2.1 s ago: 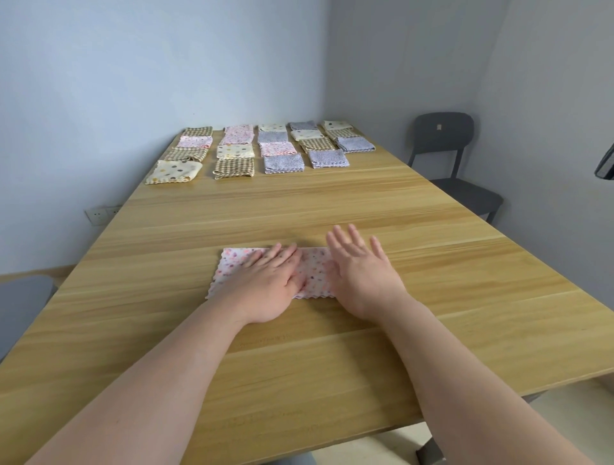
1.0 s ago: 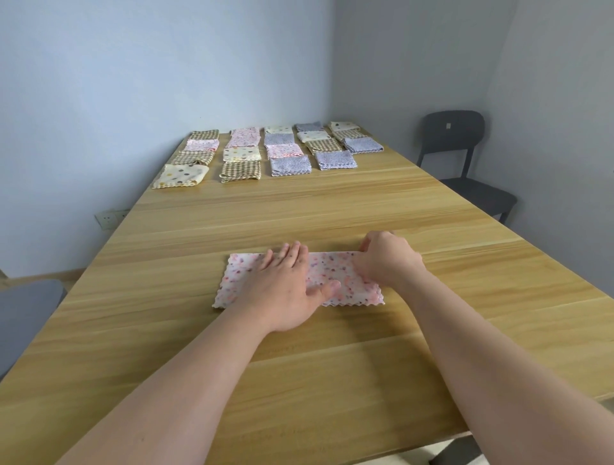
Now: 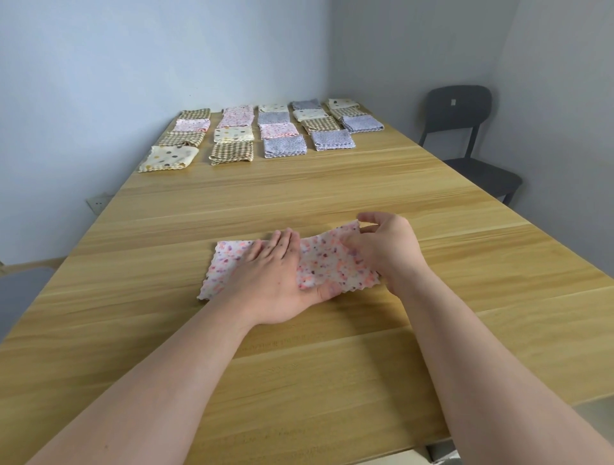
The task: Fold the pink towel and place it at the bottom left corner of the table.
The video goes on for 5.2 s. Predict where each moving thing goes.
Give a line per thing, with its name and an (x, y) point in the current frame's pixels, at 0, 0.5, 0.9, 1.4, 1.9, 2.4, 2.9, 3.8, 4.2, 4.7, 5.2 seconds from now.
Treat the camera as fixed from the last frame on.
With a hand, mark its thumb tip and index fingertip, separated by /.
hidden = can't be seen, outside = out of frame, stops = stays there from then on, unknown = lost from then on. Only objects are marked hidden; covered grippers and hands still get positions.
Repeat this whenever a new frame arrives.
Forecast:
pink speckled towel: (303, 265) (303, 264) (302, 264) (303, 263) (316, 257) (311, 256) (297, 257) (334, 263) (270, 286) (334, 267) (298, 269)
left hand: (338, 285)/(296, 229) (338, 284)/(296, 230) (339, 285)/(296, 230) (340, 285)/(297, 229) (354, 288)/(304, 229) (353, 282)/(304, 228) (335, 281)/(316, 240) (262, 236)/(262, 225) (237, 249)/(260, 245) (254, 249)/(258, 250) (271, 235)/(268, 223)
right hand: (343, 233)/(356, 217) (347, 218)/(355, 244) (350, 215)/(349, 248) (362, 226)/(362, 252) (348, 192)/(343, 213) (308, 188)/(316, 219) (289, 191)/(298, 225) (377, 195)/(383, 211) (291, 269)/(284, 266) (289, 294)/(268, 273) (320, 203)/(325, 228)

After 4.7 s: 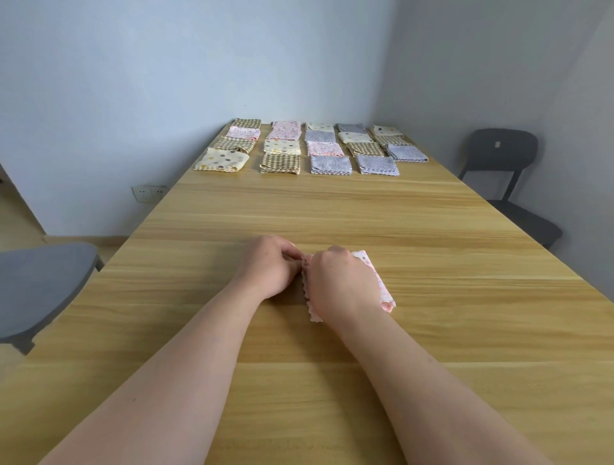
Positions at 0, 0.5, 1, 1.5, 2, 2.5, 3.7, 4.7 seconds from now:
pink speckled towel: (380, 290) (343, 286) (350, 291) (339, 288) (340, 284) (383, 180) outside outside
left hand: (301, 259)/(307, 261) (322, 249)/(319, 236) (347, 306)/(344, 260) (323, 268)/(320, 249) (325, 257)/(319, 265) (370, 146)/(368, 154) outside outside
right hand: (333, 309)/(316, 285) (376, 226)/(375, 251) (361, 254)/(376, 258) (356, 253)/(369, 262) (351, 252)/(348, 246) (399, 147)/(412, 163) outside/(402, 33) outside

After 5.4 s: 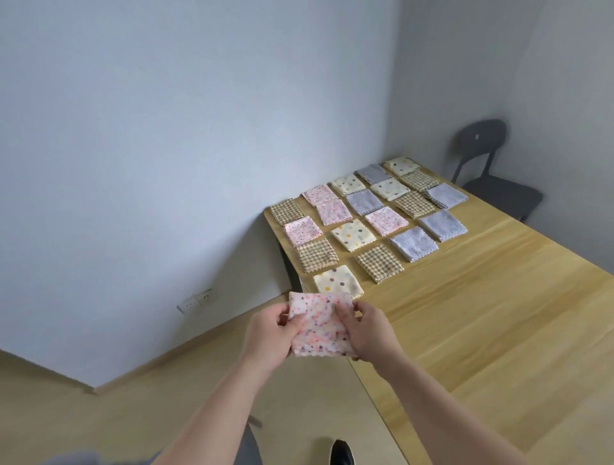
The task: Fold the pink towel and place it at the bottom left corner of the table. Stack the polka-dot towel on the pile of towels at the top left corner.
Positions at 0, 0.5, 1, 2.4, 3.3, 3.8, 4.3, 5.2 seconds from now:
pink speckled towel: (321, 325) (297, 249) (293, 222) (302, 229) (310, 204) (326, 202) (332, 209) (332, 197)
left hand: (301, 315)/(305, 315) (284, 240)/(287, 235) (290, 212)/(293, 212) (299, 221)/(306, 220) (310, 201)/(313, 203) (323, 198)/(323, 200) (329, 200)/(329, 198) (329, 197)/(334, 197)
right hand: (338, 300)/(344, 307) (316, 250)/(321, 256) (304, 218)/(309, 223) (311, 227)/(320, 229) (319, 198)/(322, 203) (340, 199)/(338, 203) (345, 206)/(350, 214) (340, 189)/(347, 191)

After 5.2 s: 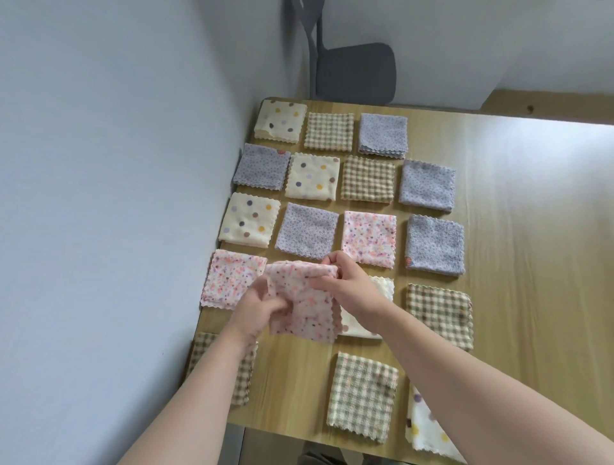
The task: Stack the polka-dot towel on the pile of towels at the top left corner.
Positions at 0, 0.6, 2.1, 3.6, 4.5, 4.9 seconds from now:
pink speckled towel: (302, 301) (377, 258) (377, 245) (251, 319) (239, 280) (241, 279)
left hand: (292, 301)/(289, 283) (361, 262)/(359, 257) (358, 245)/(353, 239) (222, 322)/(225, 309) (218, 285)/(206, 256) (227, 286)/(234, 258)
right hand: (310, 281)/(323, 274) (392, 238)/(398, 222) (389, 226)/(384, 218) (259, 327)/(269, 317) (244, 278)/(256, 275) (250, 275)/(263, 285)

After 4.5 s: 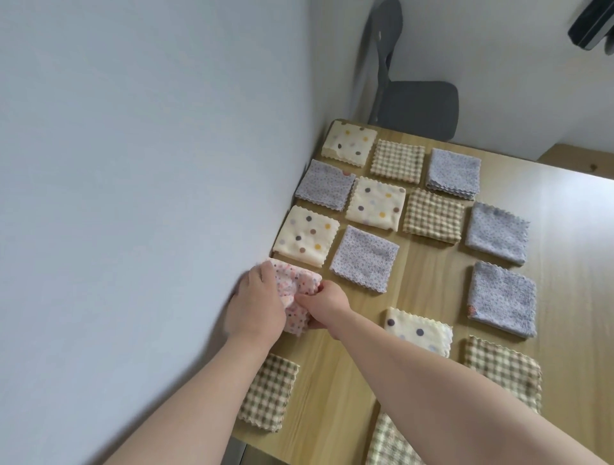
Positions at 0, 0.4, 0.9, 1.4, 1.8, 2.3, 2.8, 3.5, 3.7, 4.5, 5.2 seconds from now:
cream polka-dot towel: outside outside outside outside (468, 462) (463, 453) (463, 413) (407, 344) (408, 348) (400, 347) (375, 295)
left hand: (273, 298)/(265, 266) (280, 300)/(290, 272) (339, 355)/(353, 343) outside outside outside/(468, 457) outside/(504, 446) (410, 344)/(409, 338) (403, 345)/(403, 341) (400, 343)/(379, 331) (367, 293)/(354, 282)
right hand: (296, 295)/(307, 294) (304, 293)/(313, 306) (391, 324)/(390, 333) outside outside outside (547, 457)/(518, 418) (448, 376)/(448, 362) (450, 368)/(453, 351) (437, 360)/(449, 358) (401, 304)/(424, 296)

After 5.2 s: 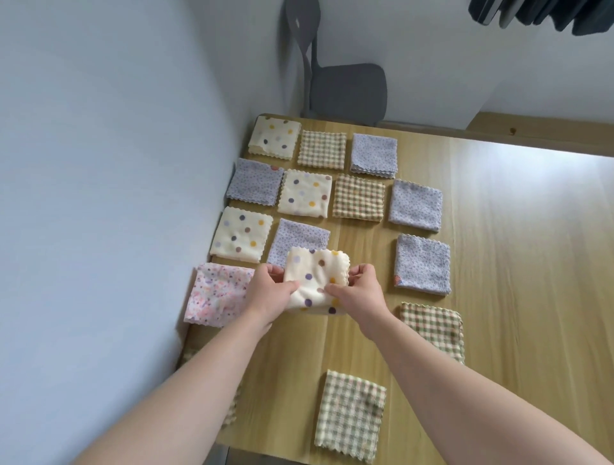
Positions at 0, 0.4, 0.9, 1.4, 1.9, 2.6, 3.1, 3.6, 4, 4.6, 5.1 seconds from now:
cream polka-dot towel: (317, 280) (251, 232) (245, 229) (244, 229) (243, 214) (305, 179) (311, 180) (309, 187) (309, 187) (299, 171) (300, 178)
left hand: (296, 281)/(283, 273) (223, 233)/(227, 227) (223, 236)/(229, 226) (227, 231)/(228, 224) (228, 230)/(225, 222) (290, 182)/(290, 173) (298, 179)/(293, 168) (295, 186)/(290, 181) (293, 186)/(290, 181) (287, 179)/(297, 179) (286, 181)/(284, 178)
right hand: (326, 287)/(347, 275) (278, 238)/(279, 233) (264, 233)/(264, 227) (255, 238)/(272, 228) (244, 221)/(258, 207) (309, 188)/(326, 174) (325, 181)/(338, 172) (324, 189)/(334, 179) (313, 191)/(330, 182) (309, 176)/(320, 163) (310, 180)/(331, 168)

